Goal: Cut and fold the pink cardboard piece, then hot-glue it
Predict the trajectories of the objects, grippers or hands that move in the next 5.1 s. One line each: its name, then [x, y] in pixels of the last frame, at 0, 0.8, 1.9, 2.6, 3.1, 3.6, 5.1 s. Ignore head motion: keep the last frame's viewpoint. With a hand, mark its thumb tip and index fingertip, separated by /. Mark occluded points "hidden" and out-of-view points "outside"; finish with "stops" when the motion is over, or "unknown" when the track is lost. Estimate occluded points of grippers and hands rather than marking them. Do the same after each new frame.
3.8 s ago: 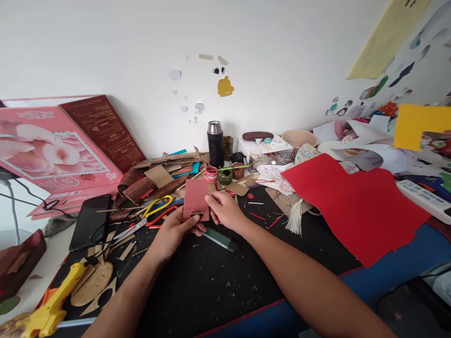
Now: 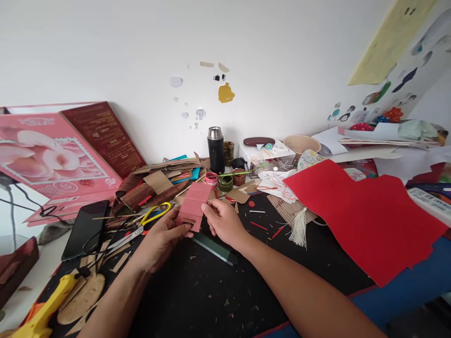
pink cardboard piece: [195, 206] [193, 210] [198, 212] [198, 213] [198, 214] [198, 217] [191, 218]
left hand: [196, 226]/[194, 207] [188, 227]/[187, 220] [195, 230]/[192, 221] [195, 234]/[190, 231] [191, 229]/[191, 230] [191, 233]/[193, 227] [184, 217]/[185, 219]
right hand: [199, 204]/[206, 215] [207, 195]/[212, 208] [207, 195]/[213, 207] [206, 196]/[214, 208] [206, 196]/[214, 209] [206, 197]/[213, 210] [201, 200]/[210, 212]

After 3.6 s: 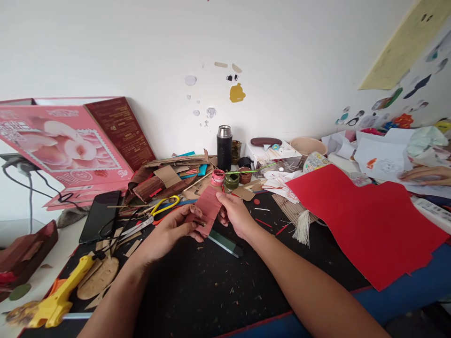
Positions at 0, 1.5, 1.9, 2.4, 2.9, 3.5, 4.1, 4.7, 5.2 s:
left hand: [202, 224]/[203, 219] [195, 209]/[194, 211] [195, 208]/[197, 213] [201, 233]/[207, 202] [200, 228]/[206, 201] [206, 225]/[209, 206] [209, 225]/[208, 209] [208, 227]/[209, 213] [203, 234]/[208, 209]

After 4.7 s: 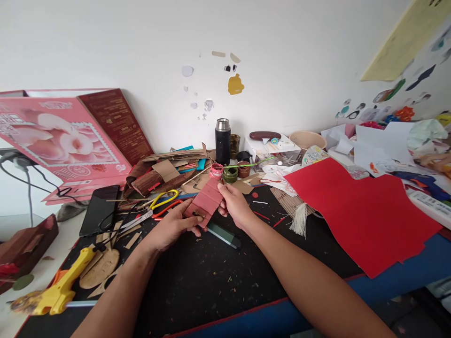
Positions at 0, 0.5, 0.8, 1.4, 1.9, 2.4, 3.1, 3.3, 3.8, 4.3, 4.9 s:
pink cardboard piece: [205, 202] [203, 204] [203, 204] [205, 202] [202, 204] [201, 198] [193, 186] [186, 186] [189, 196] [190, 197] [182, 194]
left hand: [206, 219]/[208, 206] [202, 227]/[207, 202] [198, 220]/[203, 194] [203, 218]/[207, 205] [199, 222]/[202, 195] [189, 202]/[190, 200] [191, 196]/[192, 205] [179, 192]/[177, 196] [180, 192]/[179, 196] [187, 194]/[188, 195] [177, 191]/[183, 190]
right hand: [216, 182]/[222, 196] [215, 184]/[221, 198] [215, 183]/[221, 197] [217, 182]/[221, 195] [215, 183]/[221, 197] [213, 184]/[220, 196] [210, 187]/[215, 201] [200, 198]/[204, 210] [202, 196]/[208, 205] [201, 199]/[205, 206] [198, 209]/[202, 215]

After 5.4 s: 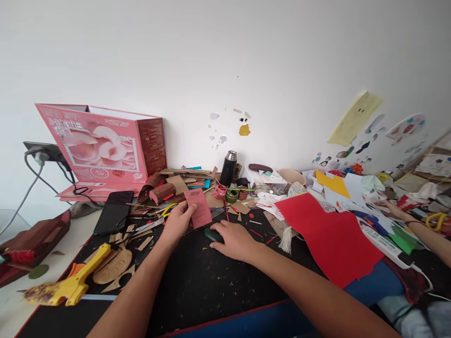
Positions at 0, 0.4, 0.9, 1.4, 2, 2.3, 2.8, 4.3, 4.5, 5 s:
pink cardboard piece: [199, 207] [205, 214] [207, 223] [208, 227] [209, 226] [208, 223] [209, 224] [207, 228] stops
green utility knife: [217, 238] [233, 239] [247, 247] [243, 246] [246, 246] [238, 249] [230, 235] [240, 229] stops
left hand: [199, 202]/[200, 204] [205, 213]/[205, 211] [208, 220]/[205, 219] [204, 221]/[196, 227] [208, 242]/[211, 231] [205, 237]/[210, 227] [206, 232]/[209, 223] [182, 242]/[187, 244] [179, 246]/[183, 251] [180, 242]/[180, 248]
right hand: [211, 246]/[210, 231] [225, 225]/[224, 225] [238, 225]/[236, 233] [234, 227]/[229, 235] [237, 233]/[235, 234] [227, 242]/[226, 242] [223, 230]/[225, 233] [235, 222]/[231, 226] stops

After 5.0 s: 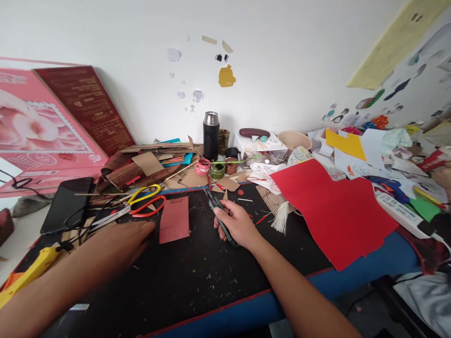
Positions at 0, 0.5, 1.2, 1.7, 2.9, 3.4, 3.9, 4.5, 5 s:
clear ruler: hidden hidden [166, 231] [188, 222] [192, 230] [185, 230] stops

